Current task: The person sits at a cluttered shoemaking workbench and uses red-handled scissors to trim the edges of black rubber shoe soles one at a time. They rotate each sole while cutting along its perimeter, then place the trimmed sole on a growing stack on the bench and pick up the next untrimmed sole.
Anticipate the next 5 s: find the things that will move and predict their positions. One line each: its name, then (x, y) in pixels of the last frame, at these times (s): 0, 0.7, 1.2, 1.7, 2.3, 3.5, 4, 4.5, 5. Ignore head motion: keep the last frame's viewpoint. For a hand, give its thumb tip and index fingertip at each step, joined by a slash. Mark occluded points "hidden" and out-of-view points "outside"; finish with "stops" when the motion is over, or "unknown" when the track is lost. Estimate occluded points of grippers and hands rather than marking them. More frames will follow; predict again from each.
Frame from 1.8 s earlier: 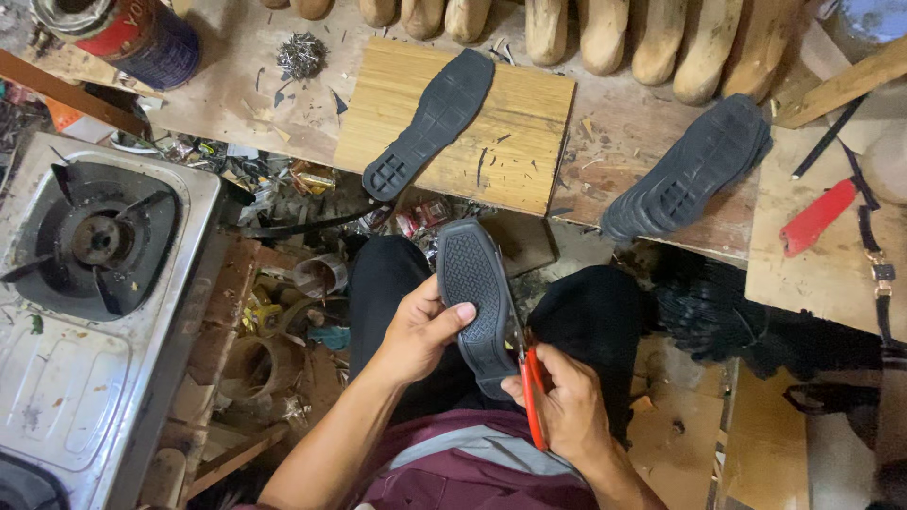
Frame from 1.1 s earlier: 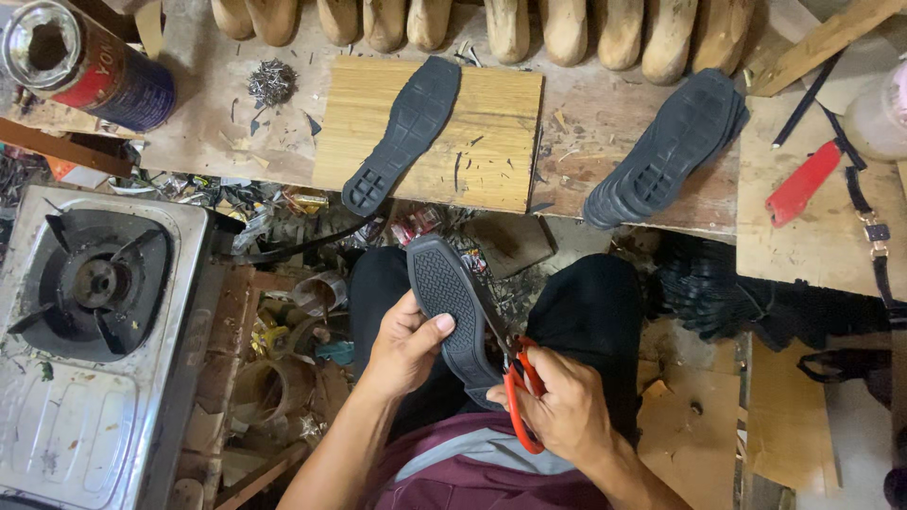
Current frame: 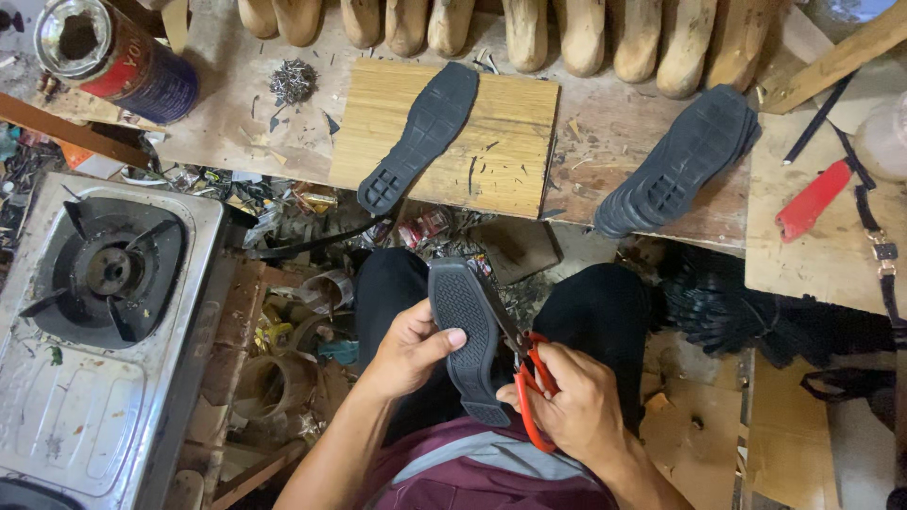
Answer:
red-handled scissors: (523, 357) (522, 354) (499, 349) (504, 364) (534, 299) (467, 358) (469, 357) (477, 359) (481, 374)
black rubber shoe sole: (468, 336) (439, 315) (427, 323) (402, 332) (469, 326) (327, 268) (337, 275) (345, 278) (383, 303)
left hand: (461, 338)/(474, 307) (423, 308)/(437, 294) (413, 318)/(429, 308) (389, 326)/(408, 317) (431, 351)/(440, 324) (333, 294)/(318, 247) (345, 305)/(335, 261) (356, 315)/(351, 273) (348, 278)/(347, 246)
right hand: (498, 391)/(533, 360) (505, 384)/(526, 362) (480, 390)/(502, 342) (492, 410)/(521, 376) (497, 332)/(505, 326) (444, 407)/(468, 351) (449, 408)/(470, 350) (458, 391)/(480, 370) (459, 392)/(481, 386)

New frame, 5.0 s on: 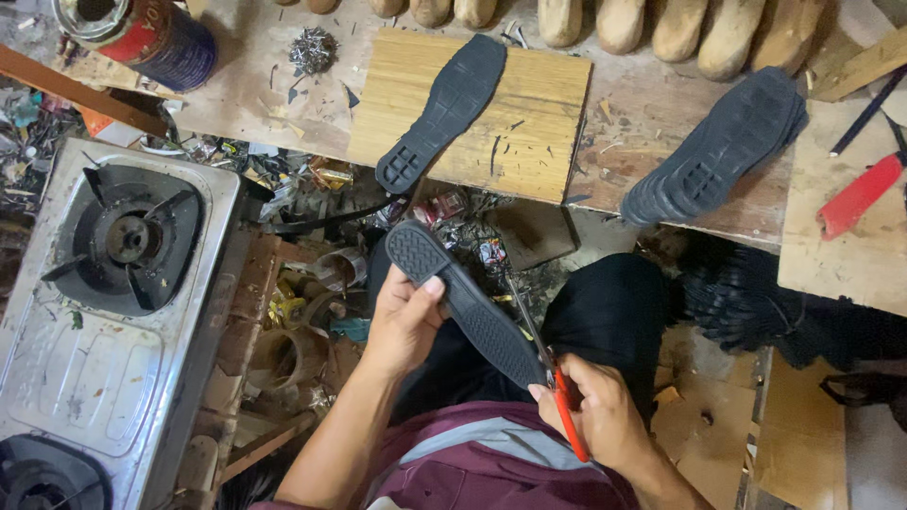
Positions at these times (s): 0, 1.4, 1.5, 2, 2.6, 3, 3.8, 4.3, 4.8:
red-handled scissors: (554, 375) (537, 355) (533, 347) (519, 337) (522, 346) (552, 362) (565, 358) (595, 348) (545, 349)
black rubber shoe sole: (468, 306) (475, 307) (479, 318) (476, 318) (456, 311) (450, 307) (468, 316) (468, 293) (494, 300)
left hand: (439, 282)/(436, 251) (454, 304)/(458, 278) (458, 314)/(466, 287) (460, 318)/(470, 285) (441, 318)/(455, 286) (428, 315)/(445, 276) (449, 325)/(471, 286) (456, 311)/(466, 263) (482, 269)/(481, 264)
right hand: (533, 391)/(555, 387) (511, 387)/(537, 348) (501, 387)/(535, 335) (485, 374)/(522, 326) (493, 391)/(528, 345) (536, 412)/(565, 366) (553, 409)/(575, 356) (581, 385)/(606, 356) (525, 370)/(560, 359)

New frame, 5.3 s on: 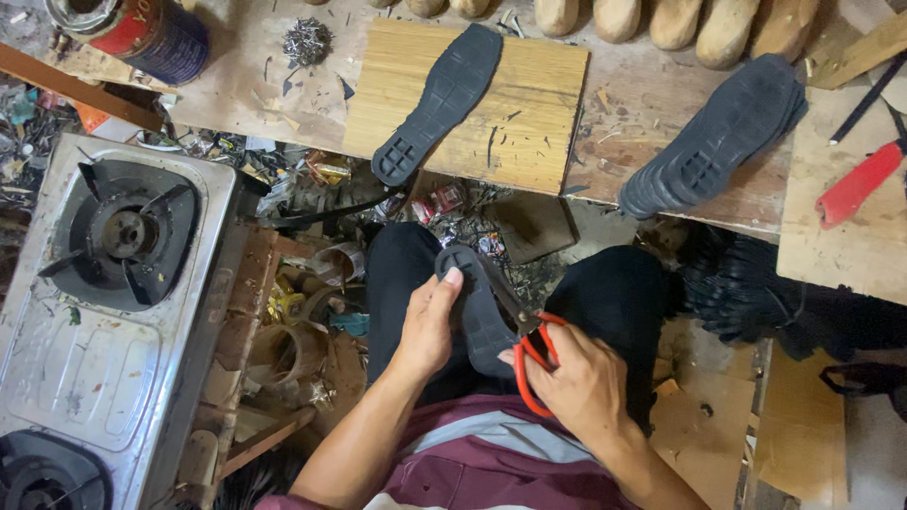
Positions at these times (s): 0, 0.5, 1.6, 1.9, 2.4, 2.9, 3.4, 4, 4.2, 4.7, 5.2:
red-handled scissors: (529, 330) (540, 320) (544, 320) (552, 331) (556, 334) (554, 330) (558, 335) (587, 340) (602, 333) (648, 364) (647, 390)
black rubber shoe sole: (479, 312) (499, 313) (482, 334) (460, 341) (454, 346) (454, 346) (449, 350) (491, 299) (582, 229) (740, 159) (793, 186)
left hand: (456, 273)/(480, 273) (481, 281)/(501, 284) (478, 293)/(497, 296) (471, 300)/(472, 320) (471, 302)/(470, 322) (470, 301)/(471, 320) (470, 310)/(463, 332) (511, 272)/(513, 227) (624, 224)/(624, 195) (832, 259)/(795, 183) outside/(850, 218)
right hand: (506, 354)/(540, 325) (519, 351)/(553, 317) (528, 353)/(566, 320) (540, 370)/(572, 330) (543, 371)/(577, 326) (543, 367)/(575, 324) (547, 373)/(577, 322) (569, 348)/(593, 338) (594, 345)/(614, 342) (636, 376)/(651, 364) (641, 399)/(664, 404)

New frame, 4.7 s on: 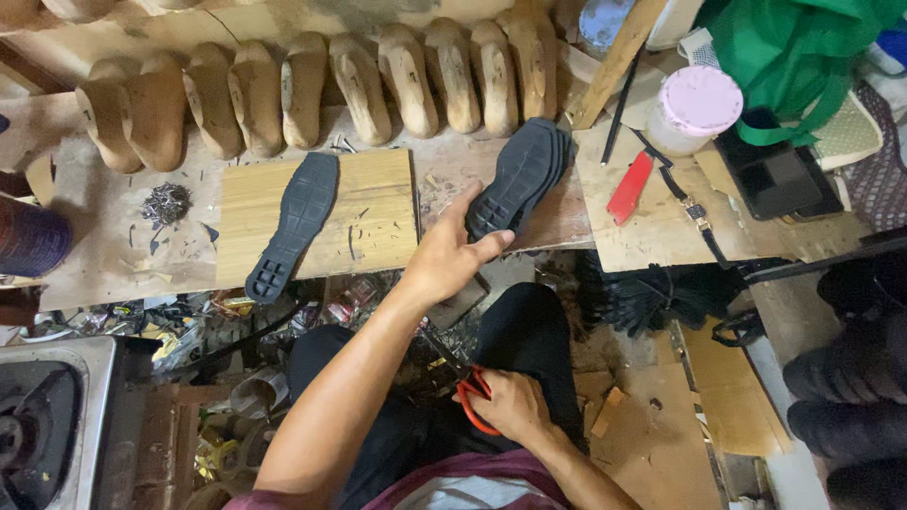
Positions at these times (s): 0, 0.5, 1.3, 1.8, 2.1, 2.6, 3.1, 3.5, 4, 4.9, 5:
red-handled scissors: (466, 380) (476, 405) (481, 384) (490, 413) (541, 423) (594, 409) (584, 403) (584, 401) (580, 403) (570, 398) (564, 388)
black rubber shoe sole: (516, 180) (609, 189) stops
black rubber shoe sole: (295, 225) (295, 225) (333, 260) (394, 385) (443, 374) (489, 336) (504, 341) stops
left hand: (504, 238)/(473, 190) (561, 261)/(504, 203) (307, 289)/(336, 284) (411, 421)/(415, 416) (460, 406)/(446, 383) (510, 361)/(500, 343) (502, 358)/(502, 342) (515, 353)/(511, 336) (512, 354)/(505, 333) stops
right hand: (456, 396)/(473, 379) (469, 417)/(498, 413) (476, 395)/(496, 389) (488, 419)/(501, 411) (538, 449)/(548, 445) (597, 435)/(600, 416) (583, 421)/(582, 409) (580, 422)/(584, 405) (569, 414)/(570, 410) (552, 395)/(544, 388) (553, 395)/(546, 391)

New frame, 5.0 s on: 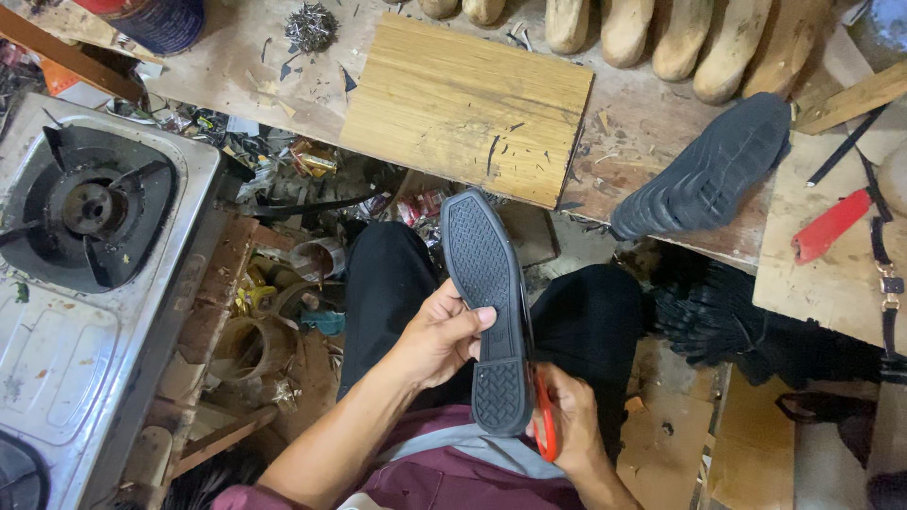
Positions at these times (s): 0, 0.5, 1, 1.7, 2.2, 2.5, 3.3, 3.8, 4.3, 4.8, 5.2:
red-handled scissors: (540, 390) (529, 373) (540, 363) (540, 358) (537, 366) (536, 359) (568, 389) (568, 390) (560, 385) (578, 371) (634, 325)
black rubber shoe sole: (490, 310) (480, 303) (494, 324) (488, 314) (483, 316) (484, 316) (472, 322) (472, 326) (481, 347) (497, 361) (552, 325)
left hand: (491, 315)/(496, 287) (481, 310)/(488, 281) (491, 335)/(500, 311) (479, 306)/(489, 279) (469, 303)/(482, 278) (474, 310)/(489, 287) (461, 322)/(479, 297) (460, 327)/(478, 301) (473, 348)/(494, 326) (487, 363)/(511, 335) (508, 385)/(540, 369)
right hand: (523, 391)/(517, 382) (537, 390)/(516, 389) (526, 374)/(522, 367) (513, 383)/(537, 356) (515, 391)/(536, 378) (513, 385)/(535, 368) (548, 429)/(577, 398) (549, 425)/(576, 395) (541, 431)/(566, 381) (549, 408)/(568, 381) (574, 349)/(579, 341)

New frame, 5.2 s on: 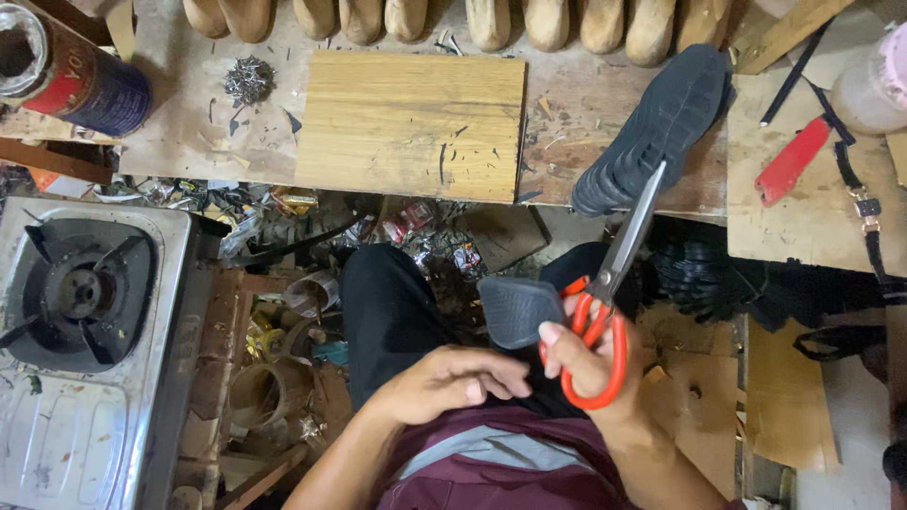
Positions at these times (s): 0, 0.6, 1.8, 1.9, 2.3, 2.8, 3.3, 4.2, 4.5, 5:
red-handled scissors: (601, 295) (525, 345) (518, 359) (520, 360) (528, 355) (527, 361) (524, 373) (499, 340) (500, 345) (533, 376)
black rubber shoe sole: (520, 312) (379, 266) (404, 284) (403, 284) (456, 298) (429, 296) (432, 309) (455, 321) (451, 328) (424, 329)
left hand: (479, 382)/(514, 358) (392, 278)/(380, 251) (418, 309)/(418, 284) (419, 310)/(419, 285) (443, 305)/(452, 282) (413, 285)/(404, 250) (416, 294)/(409, 261) (427, 312)/(455, 295) (437, 321)/(458, 308) (406, 335)/(425, 303)
right hand: (545, 331)/(551, 322) (508, 378)/(521, 338) (503, 391)/(525, 355) (507, 393)/(527, 364) (506, 376)/(529, 370) (516, 396)/(530, 357) (510, 402)/(529, 384) (477, 382)/(499, 343) (479, 384)/(504, 345) (522, 422)/(545, 382)

